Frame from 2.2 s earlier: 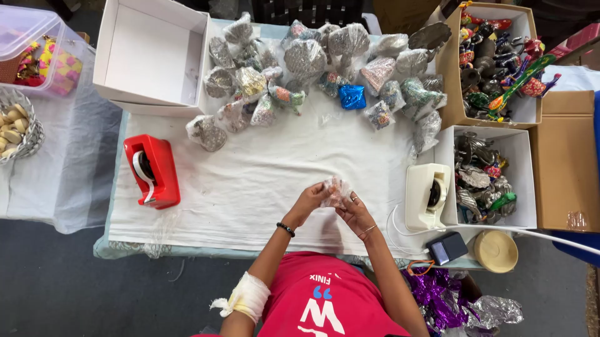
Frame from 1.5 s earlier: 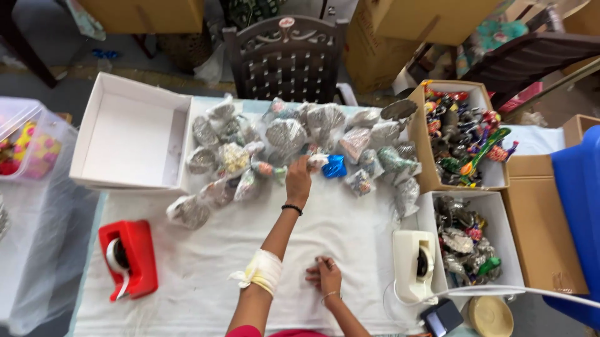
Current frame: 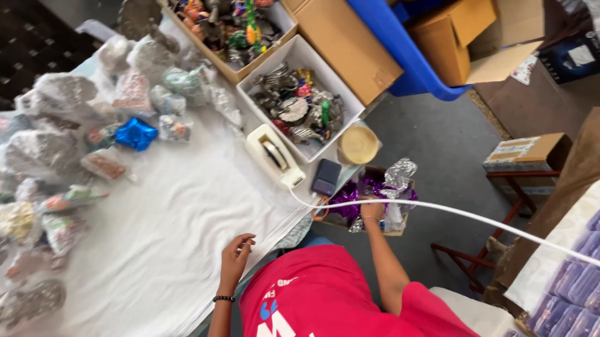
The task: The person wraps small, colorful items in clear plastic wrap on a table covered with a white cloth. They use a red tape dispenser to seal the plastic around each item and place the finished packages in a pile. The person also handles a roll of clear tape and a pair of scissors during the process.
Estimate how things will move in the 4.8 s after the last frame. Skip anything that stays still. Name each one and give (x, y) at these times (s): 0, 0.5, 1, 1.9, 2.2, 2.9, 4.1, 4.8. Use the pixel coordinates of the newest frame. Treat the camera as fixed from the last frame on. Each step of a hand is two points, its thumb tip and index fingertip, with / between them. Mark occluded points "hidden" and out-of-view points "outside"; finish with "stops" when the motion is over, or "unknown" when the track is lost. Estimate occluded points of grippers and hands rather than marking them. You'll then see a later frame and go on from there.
clear bubble wrap sheet: hidden hidden (389, 158) (387, 176) (377, 181) (351, 195) (299, 203) (195, 238)
left hand: (248, 241)/(252, 236) (308, 231)/(312, 230) (315, 221)/(321, 219) (317, 220)/(322, 224) (325, 229)/(328, 230) (337, 187)/(341, 195) (279, 207)/(285, 204) (139, 252)/(179, 228)
right hand: (363, 202)/(363, 198) (358, 179)/(355, 171) (402, 165)/(400, 160) (389, 188)/(388, 183) (320, 206)/(318, 198) (357, 218)/(367, 183) (322, 191)/(319, 181) (213, 198)/(204, 180)

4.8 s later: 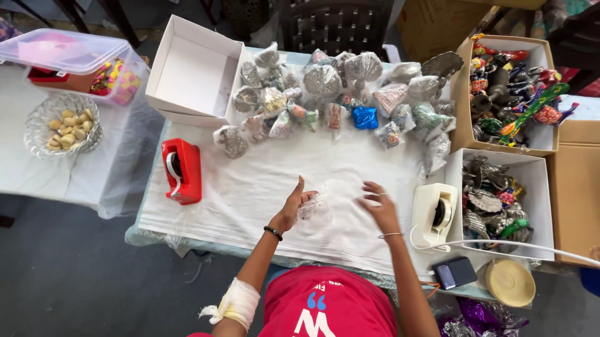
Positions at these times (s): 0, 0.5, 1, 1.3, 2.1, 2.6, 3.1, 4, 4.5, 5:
clear bubble wrap sheet: (323, 208) (332, 183) (333, 188) (331, 197) (343, 215) (349, 226) (380, 220) (360, 196) (344, 183) (344, 173)
clear plastic wrap strip: hidden hidden hidden (294, 159) (310, 167) (310, 167) (284, 134) (256, 178) stops
left hand: (300, 179)/(318, 194) (297, 176)/(290, 172) (322, 181)/(317, 170) (291, 140)/(288, 135) (340, 235)/(331, 241) (334, 198)/(344, 203) (279, 150)/(277, 141) (311, 185)/(306, 170) (307, 165)/(300, 156) (307, 159)/(306, 161)
right hand: (362, 199)/(367, 184) (357, 187)/(355, 185) (347, 185)/(350, 190) (347, 186)/(350, 189) (364, 181)/(354, 192) (365, 233)/(360, 227) (371, 212)/(370, 206) (335, 181)/(342, 163) (313, 165)/(313, 152) (314, 162)/(315, 158)

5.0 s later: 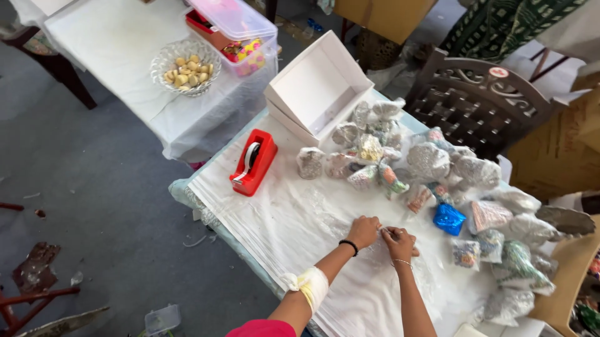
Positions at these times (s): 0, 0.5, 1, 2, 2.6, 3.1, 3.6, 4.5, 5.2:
clear bubble wrap sheet: (408, 262) (402, 266) (405, 266) (403, 274) stops
small clear plastic scrap: hidden hidden (369, 248) (360, 269) (285, 278) outside outside outside hidden
left hand: (379, 225)/(377, 225) (381, 230)/(379, 233) (372, 239)/(370, 241) (362, 266)/(353, 271) (268, 258)/(264, 261) (306, 211)/(305, 207) (368, 267)/(364, 251) (387, 291)/(389, 270) (365, 265)/(381, 260)
right hand: (384, 231)/(386, 227) (386, 228)/(392, 230) (388, 220)/(394, 227) (384, 227)/(399, 220) (385, 223)/(400, 216) (392, 240)/(404, 227) (423, 268)/(420, 257) outside outside

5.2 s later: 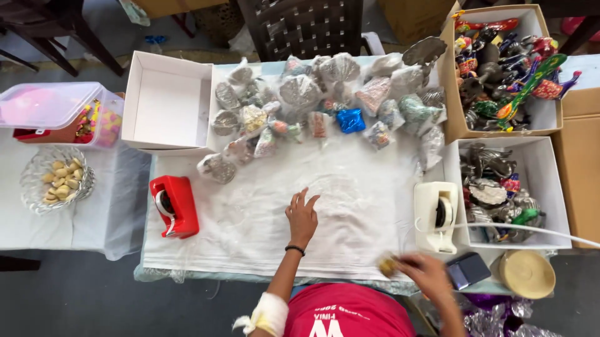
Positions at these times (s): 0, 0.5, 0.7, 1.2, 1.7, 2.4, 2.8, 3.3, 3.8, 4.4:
clear bubble wrap sheet: (333, 197) (316, 204) (316, 202) (330, 197) (327, 199) (305, 213) (302, 172) (309, 189) (303, 203) (331, 212)
small yellow-green figurine: (387, 266) (322, 189) (326, 191) (328, 193) (321, 189) (321, 185) (386, 204) (330, 200) (317, 193) (411, 196)
left hand: (310, 211)/(318, 198) (304, 196)/(298, 198) (304, 190)/(302, 193) (325, 181)/(330, 194) (320, 191)/(319, 181) (300, 192)/(286, 180) (291, 174)/(296, 159) (325, 236)/(318, 206) (302, 243)/(298, 223) (322, 205)/(328, 206)
right hand: (399, 267)/(400, 260) (328, 187)/(331, 184) (332, 186)/(335, 182) (341, 194)/(343, 182) (334, 197)/(340, 188) (316, 194)/(325, 181) (386, 209)/(393, 200) (328, 211)/(339, 197) (312, 205)/(318, 192) (414, 204)/(425, 197)

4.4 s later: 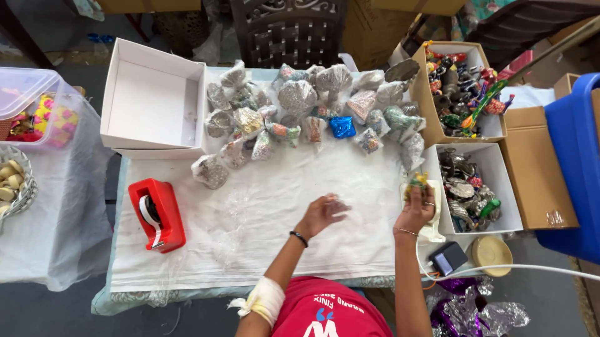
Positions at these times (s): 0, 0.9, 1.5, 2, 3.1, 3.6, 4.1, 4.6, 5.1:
clear bubble wrap sheet: (339, 204) (306, 220) (326, 208) (333, 211) (324, 213) (320, 210) (317, 202) (311, 204) (328, 208)
small yellow-green figurine: (416, 183) (314, 204) (326, 206) hidden hidden hidden (317, 201) (310, 202) (327, 207)
left hand: (331, 197)/(336, 198) (303, 213)/(295, 208) (322, 197)/(326, 202) (333, 211)/(326, 199) (312, 211)/(316, 194) (330, 242)/(320, 202) (312, 207)/(310, 203) (321, 203)/(293, 193) (331, 211)/(327, 209)
right hand: (420, 190)/(427, 184) (306, 210)/(320, 198) (334, 210)/(336, 204) (340, 224)/(344, 222) (333, 215)/(331, 216) (332, 201)/(332, 205) (322, 207)/(329, 186) (315, 197)/(320, 193) (331, 207)/(330, 198)

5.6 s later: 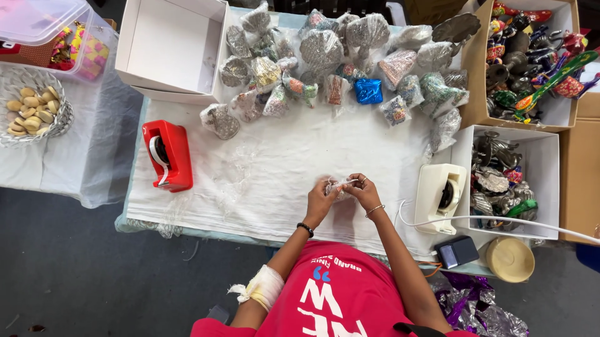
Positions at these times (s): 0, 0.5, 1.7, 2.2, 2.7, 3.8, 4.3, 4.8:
clear bubble wrap sheet: (339, 187) (345, 188) (350, 199) (357, 186) (356, 181) (349, 195) stops
small yellow-green figurine: (337, 187) hidden (349, 196) (356, 183) (355, 180) (347, 195) stops
left hand: (339, 187)/(335, 183) (339, 198)/(345, 185) (350, 199)/(349, 194) (356, 182)/(356, 175) (340, 182)/(346, 173) (345, 207)/(352, 186) (348, 198)/(354, 187) (350, 204)/(351, 175)
right hand: (345, 185)/(347, 179) (347, 181)/(348, 178) (366, 195)/(358, 181) (360, 189)/(358, 180) (356, 193)/(359, 183) (368, 190)/(367, 187) (361, 199)/(361, 192) (362, 198)/(373, 173)

